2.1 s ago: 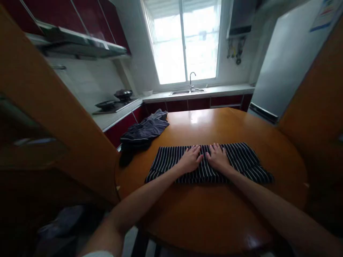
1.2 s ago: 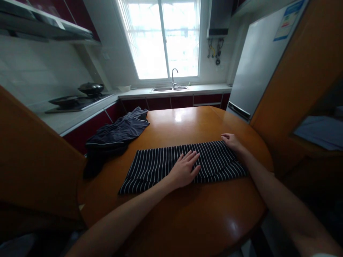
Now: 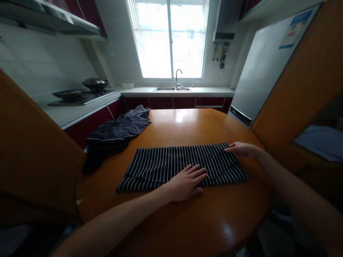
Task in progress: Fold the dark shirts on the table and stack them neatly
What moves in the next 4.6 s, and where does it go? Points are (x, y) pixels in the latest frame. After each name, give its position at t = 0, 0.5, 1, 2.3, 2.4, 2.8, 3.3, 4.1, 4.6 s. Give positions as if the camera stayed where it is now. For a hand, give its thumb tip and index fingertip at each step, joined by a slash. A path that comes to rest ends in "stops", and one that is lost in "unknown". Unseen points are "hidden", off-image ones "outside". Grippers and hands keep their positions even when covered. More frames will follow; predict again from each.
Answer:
black shirt with white stripes: (183, 164) (184, 168) (186, 166) (169, 167) (167, 167) (157, 169) stops
left hand: (204, 192)/(210, 176) (198, 158)/(201, 151) (195, 163)/(190, 152) (156, 159)/(157, 144) (153, 157)/(153, 143) (138, 164)/(139, 149) (140, 168)/(139, 152) (159, 167)/(162, 156) (158, 167)/(163, 157)
right hand: (223, 151)/(228, 153) (224, 152)/(226, 155) (227, 150)/(227, 148) (179, 135)/(177, 137) (179, 136)/(178, 140) (170, 144)/(172, 149) (169, 149)/(169, 147) (173, 182)/(167, 160) (181, 182)/(166, 171)

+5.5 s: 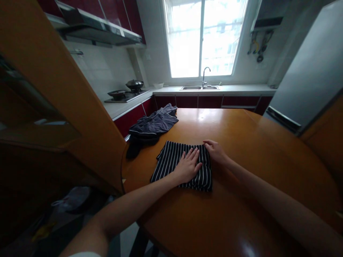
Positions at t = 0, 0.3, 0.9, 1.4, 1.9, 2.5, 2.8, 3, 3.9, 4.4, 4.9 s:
left hand: (201, 164)/(201, 151) (201, 165)/(201, 152) (202, 187)/(215, 176) (170, 150)/(168, 148) (169, 148)/(168, 153) (167, 154)/(160, 161) (171, 148)/(171, 143) (187, 157)/(186, 147) (179, 154)/(177, 145) (164, 144)/(164, 143) (168, 156)/(164, 155)
right hand: (206, 144)/(202, 143) (199, 147)/(200, 147) (199, 146)/(198, 143) (199, 147)/(199, 145) (199, 147)/(199, 144) (199, 147)/(199, 145) (199, 147)/(199, 145) (200, 147)/(199, 145) (191, 184)/(187, 168) (214, 164)/(210, 156) (203, 158)/(208, 154)

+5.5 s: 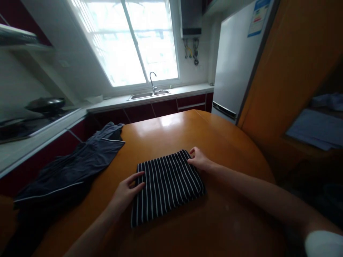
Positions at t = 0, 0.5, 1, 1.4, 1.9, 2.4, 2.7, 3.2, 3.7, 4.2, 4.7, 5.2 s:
black shirt with white stripes: (167, 184) (213, 136) (214, 129) (217, 127) (216, 131) (215, 129) (215, 129) (215, 127) (218, 130) stops
left hand: (146, 182)/(144, 173) (197, 137)/(194, 131) (199, 128)/(196, 125) (172, 144)/(174, 140) (172, 158)/(173, 154) (200, 141)/(201, 132) (201, 138)/(204, 132) (201, 137)/(202, 130) (169, 154)/(171, 148) (162, 182)/(162, 169) (162, 179)/(164, 166) (163, 179)/(165, 167)
right hand: (189, 162)/(190, 154) (223, 128)/(223, 124) (225, 120)/(225, 118) (194, 139)/(194, 132) (216, 126)/(216, 123) (227, 121)/(230, 120) (225, 123)/(228, 121) (227, 117)/(228, 116) (178, 151)/(179, 146) (163, 179)/(161, 169) (164, 176)/(161, 165) (168, 174)/(166, 165)

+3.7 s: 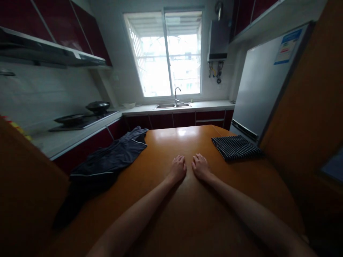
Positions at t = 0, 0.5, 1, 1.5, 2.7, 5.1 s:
gray polo shirt with white trim: (113, 156) (113, 156) (113, 156) (113, 156) (113, 156) (120, 154)
left hand: (184, 164)/(186, 158) (175, 189)/(176, 177) (175, 186)/(178, 174) (176, 187)/(179, 175) (176, 187)/(180, 176) (84, 171)/(78, 170)
right hand: (193, 163)/(194, 157) (176, 186)/(175, 176) (177, 183)/(176, 173) (181, 183)/(180, 173) (182, 182)/(180, 174) (187, 179)/(184, 182)

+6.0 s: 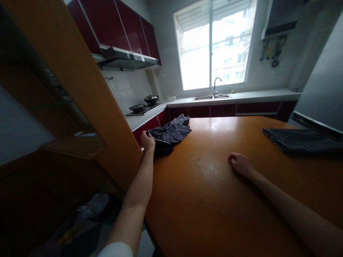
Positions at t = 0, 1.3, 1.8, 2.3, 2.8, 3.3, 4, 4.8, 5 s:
gray polo shirt with white trim: (171, 131) (201, 142) (220, 154) (220, 155) (220, 156) (220, 155) (221, 156) (231, 157) (230, 157)
left hand: (149, 134)/(148, 132) (213, 163)/(222, 159) (234, 171)/(238, 169) (208, 149)/(209, 146) (221, 163)/(226, 158) (221, 166)/(229, 165) (213, 154)/(216, 153) (214, 153)/(216, 154) (216, 155)/(218, 156)
right hand: (232, 160)/(228, 162) (238, 151)/(234, 150) (245, 145)/(242, 147) (226, 150)/(222, 146) (221, 153)/(216, 146) (221, 151)/(214, 155) (225, 149)/(220, 150) (275, 145)/(267, 147) (273, 147)/(266, 148)

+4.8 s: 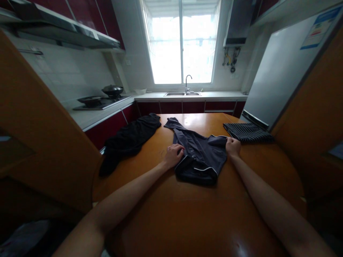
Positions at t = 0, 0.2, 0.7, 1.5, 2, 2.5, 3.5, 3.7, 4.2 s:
left hand: (183, 150)/(185, 150) (185, 151)/(187, 152) (189, 158)/(191, 157) (178, 145)/(180, 144) (177, 148)/(176, 148) unknown
right hand: (230, 138)/(225, 139) (229, 139)/(225, 140) (223, 141)/(228, 133) (205, 150)/(205, 145) stops

